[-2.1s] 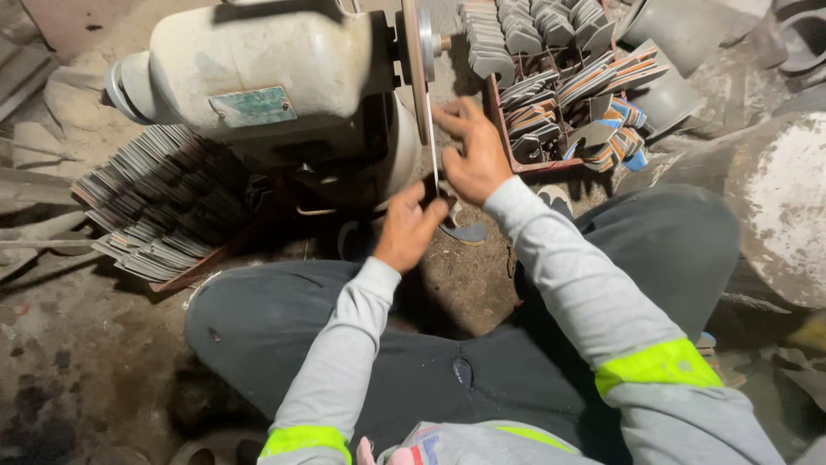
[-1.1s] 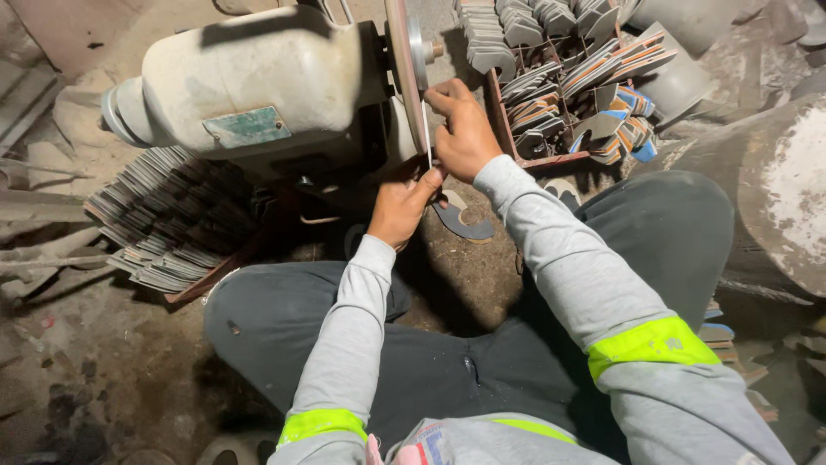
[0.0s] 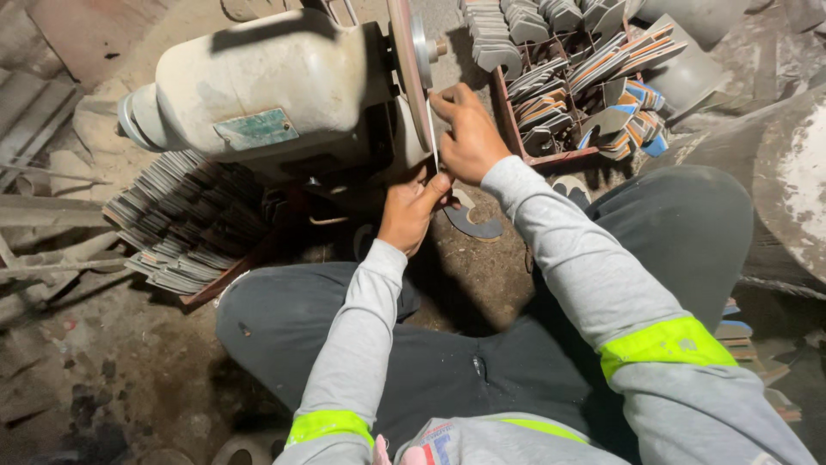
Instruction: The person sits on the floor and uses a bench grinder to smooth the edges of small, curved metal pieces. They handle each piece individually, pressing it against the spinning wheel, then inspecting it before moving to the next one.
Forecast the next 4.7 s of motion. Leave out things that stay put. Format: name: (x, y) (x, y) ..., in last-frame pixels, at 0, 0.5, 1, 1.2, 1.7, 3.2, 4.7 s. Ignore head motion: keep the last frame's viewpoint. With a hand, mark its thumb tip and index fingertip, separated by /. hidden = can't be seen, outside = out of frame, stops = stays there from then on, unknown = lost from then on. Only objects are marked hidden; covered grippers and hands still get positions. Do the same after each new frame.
light silver curved metal piece: (432, 137) (468, 154) (431, 117) (429, 116) (463, 172) (455, 158) (478, 152)
left hand: (446, 176)/(455, 170) (467, 233)/(453, 189) (443, 153)/(447, 147) (437, 148)/(444, 146) (514, 240)/(498, 219) (470, 223)/(437, 170) (421, 184)/(398, 165)
right hand: (451, 132)/(433, 96) (496, 172)/(467, 146) (451, 111)/(435, 79) (446, 106)/(429, 72) (495, 198)/(479, 159) (506, 164)/(484, 143) (490, 169)/(495, 157)

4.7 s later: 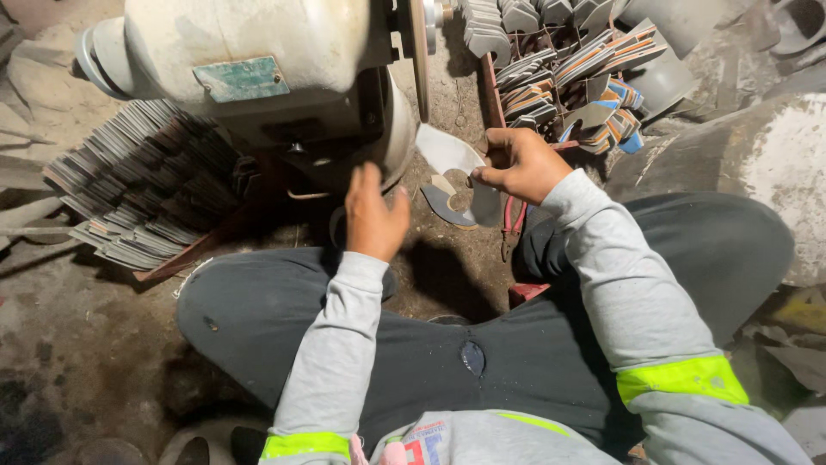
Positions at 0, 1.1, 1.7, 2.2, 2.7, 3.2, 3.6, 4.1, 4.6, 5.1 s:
light silver curved metal piece: (462, 158) (434, 170) (452, 152) (424, 104) (449, 179) (463, 246) stops
dark gray curved metal piece: (445, 212) (445, 212) (445, 212) (445, 212) (445, 212) (436, 198) (440, 196) (475, 170) (437, 103) (452, 156)
left hand: (402, 187)/(379, 167) (434, 234)/(425, 197) (417, 219)/(422, 177) (428, 154)/(430, 141) (433, 243)/(430, 209) (437, 246)/(424, 206) (439, 241)/(425, 208) (456, 215)/(460, 198) (432, 159)/(436, 153) (441, 214)/(428, 174)
right hand: (473, 175)/(478, 164) (467, 200)/(435, 161) (465, 170)/(445, 133) (431, 97)/(422, 66) (453, 196)/(447, 165) (444, 221)/(445, 199) (454, 211)/(452, 201) (477, 151)/(459, 132) (442, 104)/(428, 67) (478, 157)/(448, 123)

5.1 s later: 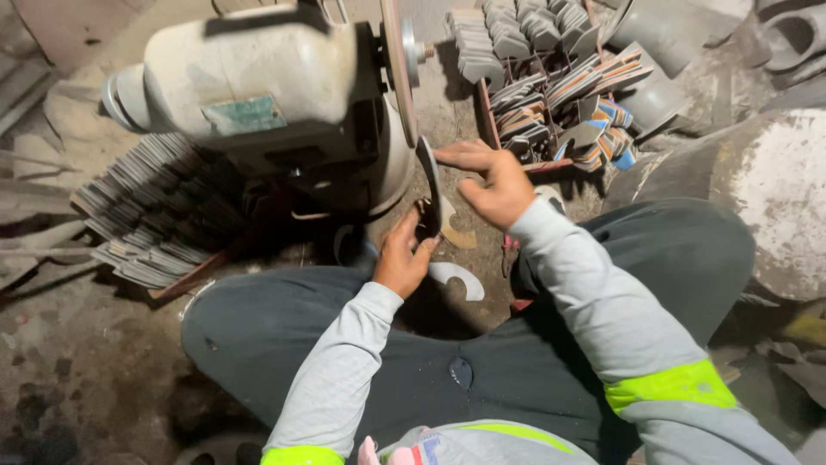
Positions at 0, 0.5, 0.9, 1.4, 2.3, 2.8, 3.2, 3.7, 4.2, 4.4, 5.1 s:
dark gray curved metal piece: (432, 185) (412, 134) (411, 136) (430, 161) (455, 212) (449, 186) (410, 129) (421, 197) (445, 191) (435, 166) (414, 134)
left hand: (435, 237)/(422, 199) (425, 181)/(431, 186) (428, 191)/(438, 187) (439, 220)/(430, 186) (498, 265)/(477, 248) (464, 246)/(433, 175) (434, 180)/(433, 154) (452, 242)/(429, 195) (445, 236)/(429, 184) (446, 222)/(421, 175) (435, 194)/(437, 172)
right hand: (467, 183)/(438, 151) (439, 136)/(419, 101) (437, 146)/(419, 104) (460, 170)/(439, 132) (481, 258)/(453, 196) (470, 180)/(471, 151) (443, 145)/(419, 107) (463, 194)/(426, 163) (463, 169)/(455, 163) (456, 146)/(460, 144) (436, 144)/(416, 105)

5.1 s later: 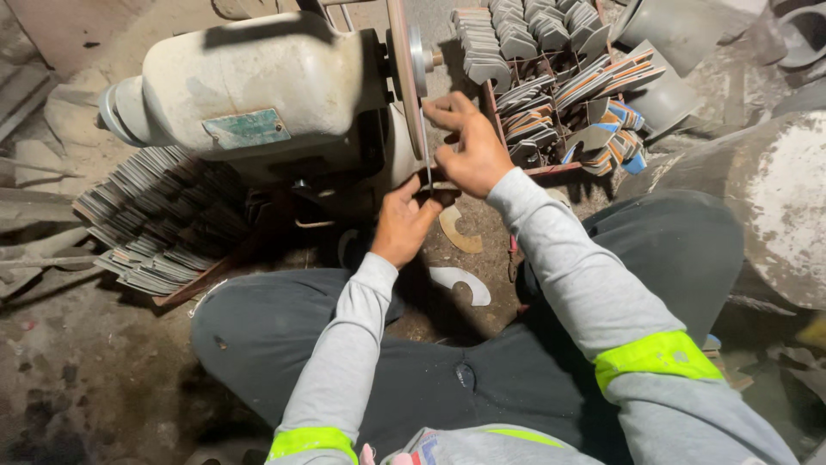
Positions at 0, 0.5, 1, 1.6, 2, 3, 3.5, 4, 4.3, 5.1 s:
dark gray curved metal piece: (427, 152) (454, 191) (437, 153) (434, 180) (457, 172) (471, 202) (460, 209) (439, 163) (426, 151) (442, 170)
left hand: (444, 200)/(446, 176) (445, 245)/(437, 209) (451, 216)/(439, 183) (450, 235)/(447, 210) (449, 243)/(439, 205) (449, 266)/(443, 233) (443, 254)/(439, 190) (453, 220)/(442, 187) (433, 191)/(443, 181) (450, 240)/(429, 203)
right hand: (444, 149)/(424, 109) (484, 185)/(463, 167) (458, 171)/(438, 140) (455, 182)/(433, 144) (473, 179)/(456, 150) (492, 230)/(467, 200) (493, 228)/(477, 194) (455, 171)/(444, 144) (441, 149)/(427, 111) (471, 186)/(454, 162)

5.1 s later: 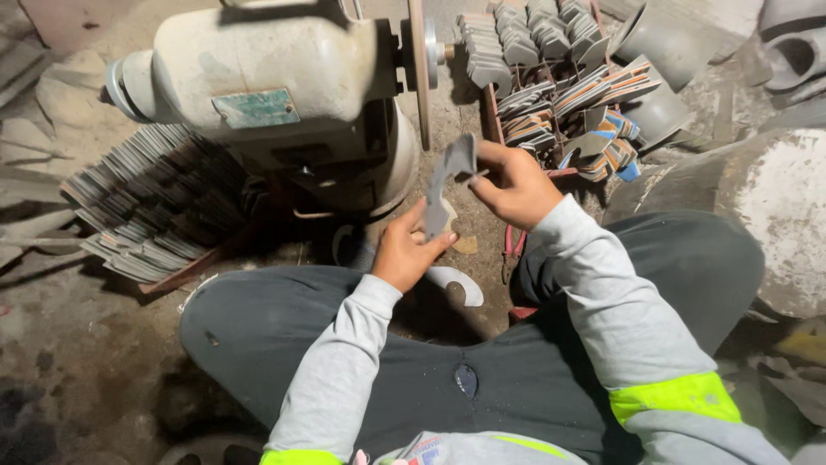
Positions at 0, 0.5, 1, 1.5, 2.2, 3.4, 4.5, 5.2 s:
dark gray curved metal piece: (445, 168) (438, 177) (443, 176) (435, 161) (421, 197) (465, 204) (476, 202) (489, 179)
left hand: (450, 238)/(430, 201) (450, 223)/(454, 196) (440, 232)/(414, 189) (442, 207)/(448, 177) (374, 243)/(362, 187) (459, 291)/(430, 239) (451, 282)/(430, 237) (449, 256)/(437, 206)
right hand: (474, 184)/(457, 161) (452, 178)/(435, 138) (480, 194)/(457, 176) (445, 154)/(435, 121) (499, 240)/(470, 213) (467, 244)/(476, 227) (470, 239)/(466, 208) (479, 212)/(475, 190)

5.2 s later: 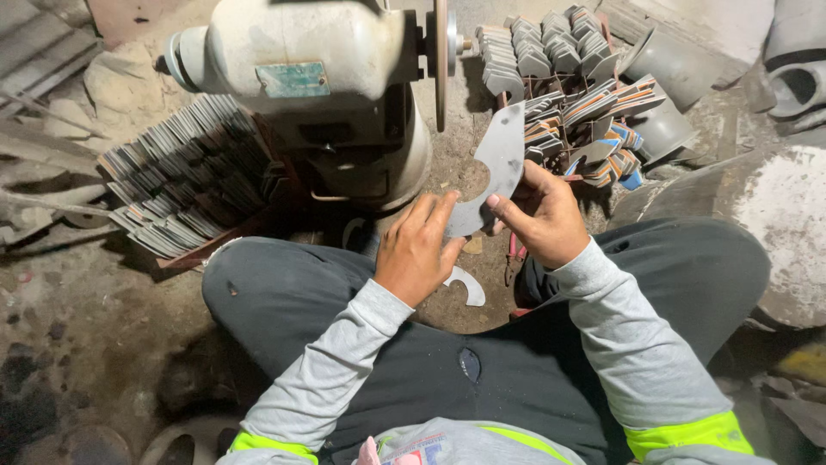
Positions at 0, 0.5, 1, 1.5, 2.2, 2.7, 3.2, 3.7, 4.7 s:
dark gray curved metal piece: (502, 168) (517, 164) (520, 163) (523, 161) (466, 216) (457, 191) (452, 182) (446, 159) (452, 179)
left hand: (460, 240)/(451, 191) (459, 214)/(464, 218) (453, 212)/(459, 221) (450, 222)/(460, 216) (459, 220)/(452, 201) (469, 239)/(437, 174) (459, 207)/(464, 192) (449, 179)/(455, 163) (461, 228)/(442, 179)
right hand: (491, 198)/(488, 178) (510, 184)/(503, 162) (515, 185)/(510, 165) (517, 181)/(512, 163) (472, 226)/(478, 216) (492, 187)/(494, 183) (469, 163)/(464, 147) (460, 143)/(452, 123) (483, 185)/(473, 169)

